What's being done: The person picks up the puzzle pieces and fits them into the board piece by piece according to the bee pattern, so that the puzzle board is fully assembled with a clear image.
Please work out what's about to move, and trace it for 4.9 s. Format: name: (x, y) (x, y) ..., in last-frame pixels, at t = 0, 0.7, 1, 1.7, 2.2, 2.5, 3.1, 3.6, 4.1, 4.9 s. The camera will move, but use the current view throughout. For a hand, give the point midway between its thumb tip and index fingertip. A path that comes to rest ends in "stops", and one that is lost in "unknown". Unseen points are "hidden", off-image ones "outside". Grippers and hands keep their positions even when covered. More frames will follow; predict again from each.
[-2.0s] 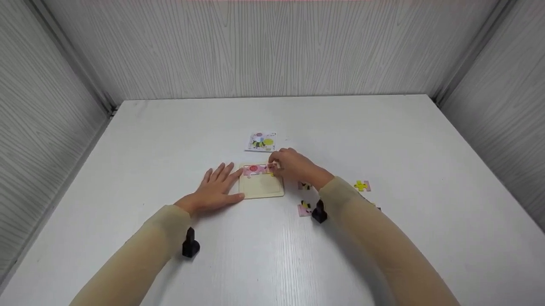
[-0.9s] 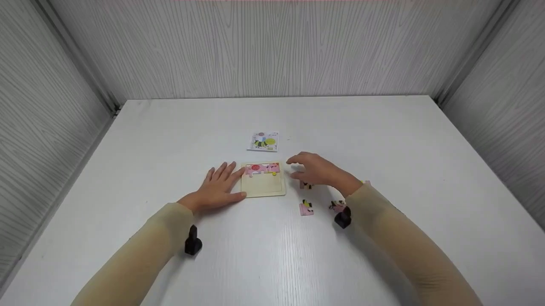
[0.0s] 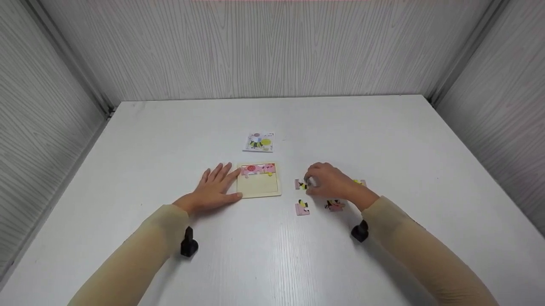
pink edge puzzle piece with white wing and bee stripes: (301, 184) (299, 185) (292, 178) (273, 181) (263, 181) (255, 180) (249, 179) stops
right hand: (302, 183) (300, 181) (293, 177) (274, 179) (264, 179) (257, 176) (251, 177) (248, 174) (246, 174) (243, 177)

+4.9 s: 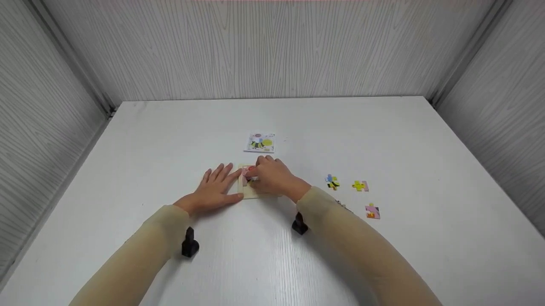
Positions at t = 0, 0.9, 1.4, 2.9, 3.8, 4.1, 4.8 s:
right hand: (245, 177) (245, 174) (246, 180) (292, 173) (332, 175) (334, 176) (333, 181)

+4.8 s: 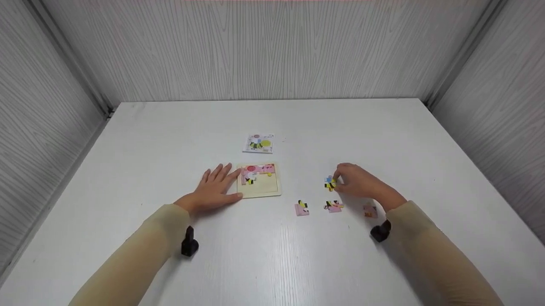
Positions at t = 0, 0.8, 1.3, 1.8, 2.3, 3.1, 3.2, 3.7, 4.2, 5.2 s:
puzzle piece with blue wing and yellow-black stripes: (330, 183) (302, 183) (281, 182) (267, 180) (259, 179) stops
right hand: (331, 181) (304, 180) (283, 179) (269, 177) (260, 175) (259, 176) stops

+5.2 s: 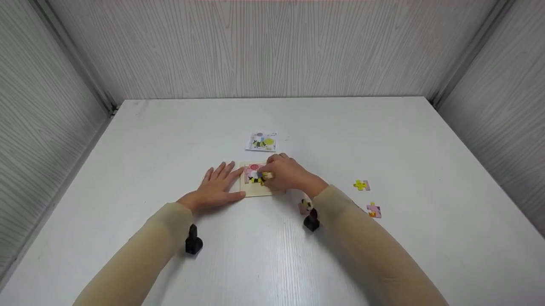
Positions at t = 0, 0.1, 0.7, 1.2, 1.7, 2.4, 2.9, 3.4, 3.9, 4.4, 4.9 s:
puzzle piece with yellow bee face and pink edge: (362, 185) (362, 185) (362, 185) (362, 185) (362, 185) (362, 185) (362, 185) (361, 185) (351, 177) (317, 178) (292, 177)
right hand: (258, 174) (259, 172) (276, 171) (297, 170) (328, 167) (363, 175) (363, 183) (363, 181) (353, 174) (319, 175) (295, 174)

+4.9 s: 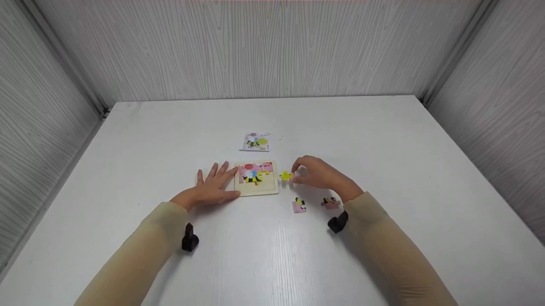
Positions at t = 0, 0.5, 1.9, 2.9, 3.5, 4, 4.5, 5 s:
puzzle piece with yellow bee face and pink edge: (286, 176) (271, 176) (266, 176) stops
right hand: (289, 173) (274, 172) (267, 173) (263, 174) stops

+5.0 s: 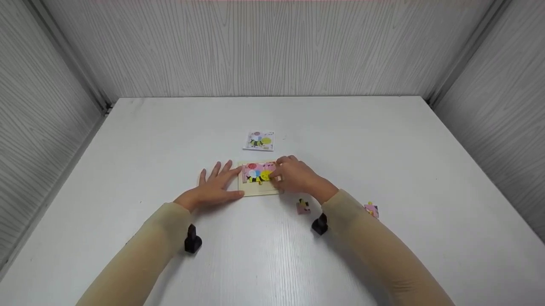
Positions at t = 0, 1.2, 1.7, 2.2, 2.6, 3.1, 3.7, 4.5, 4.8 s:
pink corner puzzle piece with black-yellow stripes: (303, 207) (303, 207) (303, 207) (303, 207) (301, 208) (289, 199) (269, 189) (253, 186) (251, 186)
right hand: (267, 178) (281, 186) (295, 199) (303, 207) (302, 206) (290, 198) (268, 190) (254, 184) (251, 184)

